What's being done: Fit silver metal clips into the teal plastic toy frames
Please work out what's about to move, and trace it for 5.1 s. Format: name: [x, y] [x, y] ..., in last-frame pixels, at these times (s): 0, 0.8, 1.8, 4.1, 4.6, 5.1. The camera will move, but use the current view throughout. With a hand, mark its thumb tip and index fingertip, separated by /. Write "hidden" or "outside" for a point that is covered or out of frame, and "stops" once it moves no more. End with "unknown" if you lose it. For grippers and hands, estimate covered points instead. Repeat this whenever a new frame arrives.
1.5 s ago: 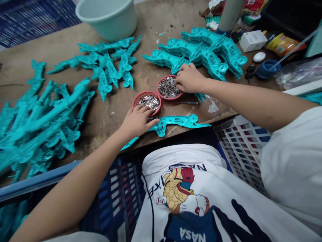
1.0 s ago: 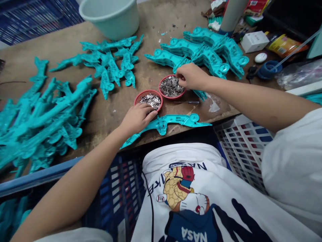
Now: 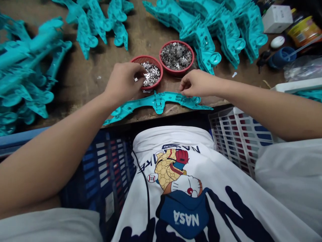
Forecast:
teal plastic toy frame: [159, 100] [159, 100] [159, 100] [174, 101] [172, 105] [171, 104]
left hand: [143, 79]/[148, 77] [142, 80]/[144, 79] [148, 77]/[145, 76] [165, 118]/[177, 106] [165, 114]/[175, 108] [164, 113]/[174, 106]
right hand: [180, 95]/[178, 93] [175, 99]/[177, 97] [170, 87]/[170, 87] unknown

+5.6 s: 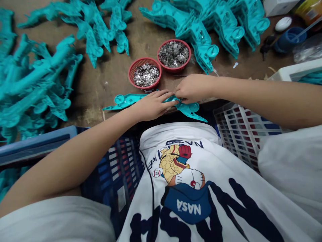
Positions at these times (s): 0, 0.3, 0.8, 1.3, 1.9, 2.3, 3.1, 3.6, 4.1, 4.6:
teal plastic toy frame: [172, 101] [172, 100] [171, 100] [170, 98] [157, 98] [156, 98] [160, 97] [174, 101] stops
left hand: [167, 108]/[178, 103] [166, 109]/[178, 102] [165, 108]/[177, 100] [165, 108]/[176, 100] [144, 84]/[148, 87] [141, 80]/[142, 77] [168, 96]/[172, 86] [167, 112]/[174, 102] [166, 112]/[175, 101] [165, 111]/[175, 101]
right hand: [182, 100]/[181, 98] [182, 100]/[181, 99] [181, 98]/[178, 99] [181, 95]/[176, 95] [180, 89]/[178, 90] [179, 89]/[177, 89] [175, 72]/[166, 72] [178, 90]/[170, 91] [175, 98]/[174, 101] [176, 98]/[174, 101]

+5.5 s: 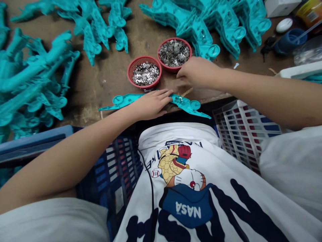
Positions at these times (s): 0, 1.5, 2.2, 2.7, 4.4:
thin metal pick tool: hidden hidden [180, 68] [172, 77] [167, 69]
left hand: [164, 111]/[172, 101] [161, 99]/[168, 93] stops
right hand: [183, 79]/[179, 81] [184, 96]/[179, 98] [180, 82]/[174, 79] [174, 87]/[167, 88] [176, 83]/[175, 84]

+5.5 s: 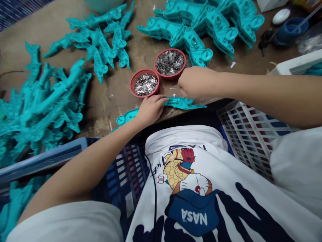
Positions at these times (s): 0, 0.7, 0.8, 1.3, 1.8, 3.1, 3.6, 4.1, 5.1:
teal plastic toy frame: [170, 101] [169, 103] [171, 106] [167, 106] [171, 107] [161, 102] [159, 102] [162, 105] [162, 105]
teal plastic toy frame: [94, 54] [94, 54] [94, 54] [94, 54] [94, 54] [94, 54] [89, 51] [58, 27] [158, 100]
left hand: [161, 106]/[169, 101] [162, 108]/[169, 102] [163, 110]/[169, 103] [161, 107]/[165, 107] [161, 120]/[165, 116] [137, 90]/[135, 92] [115, 75]/[109, 64] [44, 60]/[61, 49] [142, 115]/[140, 109]
right hand: [179, 93]/[185, 91] [177, 111]/[172, 99] [178, 113]/[173, 102] [187, 106]/[180, 99] [183, 86]/[180, 89] [179, 101]/[173, 96] [179, 102]/[175, 100] unknown

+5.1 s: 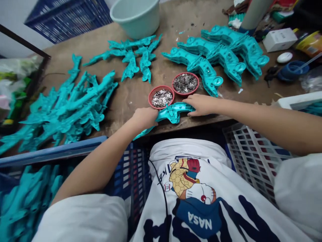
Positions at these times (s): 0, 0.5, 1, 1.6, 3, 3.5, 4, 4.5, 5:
teal plastic toy frame: [170, 112] [175, 116] [171, 115] stops
right hand: [189, 113]/[182, 103] [188, 110]/[185, 101] [192, 81]/[191, 82] [193, 76]/[190, 75] [188, 80]/[184, 72] [187, 79]/[179, 72] [193, 77]/[183, 70] [194, 77]/[183, 72] [195, 74]/[185, 71]

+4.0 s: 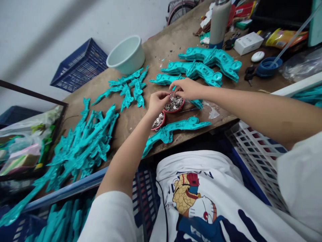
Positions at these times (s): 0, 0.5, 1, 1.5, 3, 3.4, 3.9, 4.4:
left hand: [172, 97]/[171, 96] [175, 97]/[172, 95] [169, 98]/[168, 96] [172, 98]/[171, 90] [171, 101]/[172, 92] [173, 101]/[173, 96] [173, 97]/[174, 95] [170, 102]/[166, 101]
right hand: [179, 96]/[168, 93] [179, 96]/[168, 94] [179, 93]/[170, 94] [178, 92]/[169, 92] [170, 98]/[166, 99] [173, 96]/[169, 99] [175, 95]/[171, 97] [165, 101]/[165, 101]

